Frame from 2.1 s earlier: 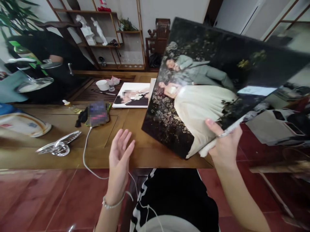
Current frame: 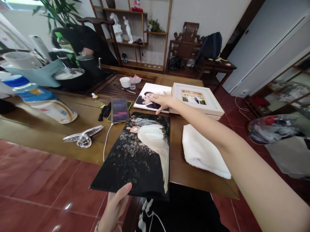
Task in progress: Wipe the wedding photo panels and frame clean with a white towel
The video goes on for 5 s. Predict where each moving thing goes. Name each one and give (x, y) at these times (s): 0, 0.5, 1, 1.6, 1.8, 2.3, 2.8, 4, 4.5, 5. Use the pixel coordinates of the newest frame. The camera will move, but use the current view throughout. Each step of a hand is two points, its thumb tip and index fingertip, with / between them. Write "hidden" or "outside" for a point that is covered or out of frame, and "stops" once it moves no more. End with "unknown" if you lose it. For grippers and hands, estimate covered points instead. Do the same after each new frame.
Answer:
dark wedding photo panel: (139, 152) (141, 145) (142, 130) (149, 111) (150, 110) (147, 107) (150, 110) (154, 109) (159, 110) hidden
white wedding photo panel: (153, 97) (153, 95) (153, 88) (156, 83) (155, 85) (153, 89) (154, 93) (156, 92) (163, 94) (163, 94)
left hand: (128, 181)/(126, 167) (131, 173)/(126, 164) (133, 144)/(129, 137) (148, 123)/(142, 124) (151, 118)/(143, 121) (152, 109)/(148, 109) (150, 107)/(152, 105) (150, 107)/(152, 109) (157, 107)/(157, 111) (179, 97)/(171, 97)
right hand: (157, 113)/(149, 100) (155, 106)/(145, 95) (159, 93)/(146, 87) (160, 83)/(154, 84) (157, 87)/(152, 84) (155, 96)/(148, 91) (154, 107)/(147, 98) (155, 105)/(154, 95) (224, 104)/(225, 103) (211, 109)/(212, 108)

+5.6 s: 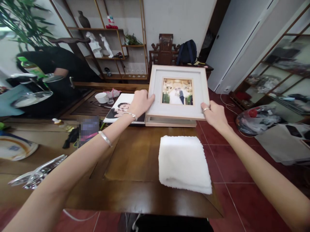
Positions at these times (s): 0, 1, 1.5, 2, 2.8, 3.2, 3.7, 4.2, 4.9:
white towel: (184, 162) (195, 157) (210, 172) (238, 168) (202, 154) (195, 153) (193, 147) (185, 136) (184, 184)
light wooden photo frame: (178, 92) hidden hidden hidden (160, 166) (161, 166) (159, 163) stops
right hand: (203, 104)/(204, 109) (180, 178)/(167, 167) (218, 205)/(209, 204) (257, 186)/(260, 180) (211, 181)/(204, 188) (197, 178)/(190, 182) (198, 170)/(193, 176) (183, 152)/(171, 146) (187, 218)/(168, 211)

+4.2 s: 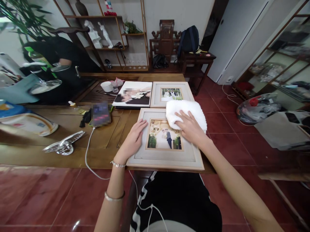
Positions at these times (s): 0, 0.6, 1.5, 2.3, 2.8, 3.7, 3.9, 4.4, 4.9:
white towel: (186, 117) (185, 151) (185, 152) (179, 119) (182, 153) (184, 155) (178, 145) (174, 122) (173, 143)
right hand: (185, 128)/(174, 124) (188, 170)/(173, 167) (188, 174)/(167, 167) (176, 131)/(164, 128) (188, 174)/(167, 165) (183, 177)/(166, 172) (177, 163)/(162, 158) (172, 135)/(161, 131) (169, 161)/(156, 155)

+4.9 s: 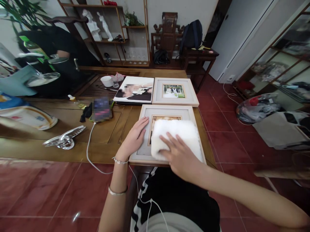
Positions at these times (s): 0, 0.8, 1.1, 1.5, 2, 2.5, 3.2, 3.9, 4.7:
white towel: (175, 139) (166, 133) (163, 122) (163, 143) (205, 144) (166, 137) (178, 136) (159, 101) (194, 107)
left hand: (146, 129)/(152, 120) (144, 127)/(148, 116) (143, 127)/(148, 115) (146, 126)/(150, 117) (148, 128)/(152, 119) (144, 126)/(150, 118) (144, 127)/(150, 119) (146, 128)/(153, 122) (146, 128)/(153, 123)
right hand: (171, 157)/(158, 151) (158, 148)/(151, 145) (151, 136)/(148, 134) (147, 162)/(145, 159) (198, 164)/(187, 163) (169, 155)/(157, 159) (184, 151)/(173, 161) (160, 113)/(153, 113) (194, 116)/(186, 112)

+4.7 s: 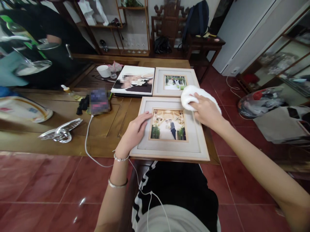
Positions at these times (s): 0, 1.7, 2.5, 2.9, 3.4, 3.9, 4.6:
white towel: (199, 100) (206, 124) (202, 136) (225, 113) (197, 130) (196, 101) (202, 134)
right hand: (199, 109)/(190, 105) (212, 126)/(206, 133) (206, 153)/(191, 157) (221, 127)/(212, 130) (202, 148)/(190, 155) (191, 116)/(181, 113) (209, 152)/(198, 159)

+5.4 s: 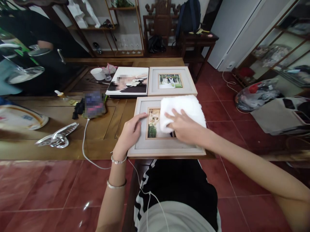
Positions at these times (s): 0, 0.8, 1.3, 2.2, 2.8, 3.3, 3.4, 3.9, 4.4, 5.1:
white towel: (182, 113) (177, 95) (171, 143) (162, 133) (177, 69) (165, 104) (173, 111) (221, 120) (199, 104) (210, 89)
left hand: (141, 122)/(149, 115) (145, 123)/(151, 114) (143, 121)/(151, 112) (142, 119)/(149, 109) (147, 123)/(152, 113) (148, 123)/(153, 117) (147, 122)/(153, 117) (147, 123)/(154, 117) (146, 123)/(154, 117) (141, 125)/(153, 116)
right hand: (179, 129)/(169, 127) (169, 109)/(160, 103) (168, 166)/(155, 162) (152, 155)/(144, 151) (177, 85)/(167, 82) (171, 113)/(160, 116) (180, 122)/(170, 127) (216, 130)/(222, 140) (203, 113)/(190, 113) (226, 104)/(210, 104)

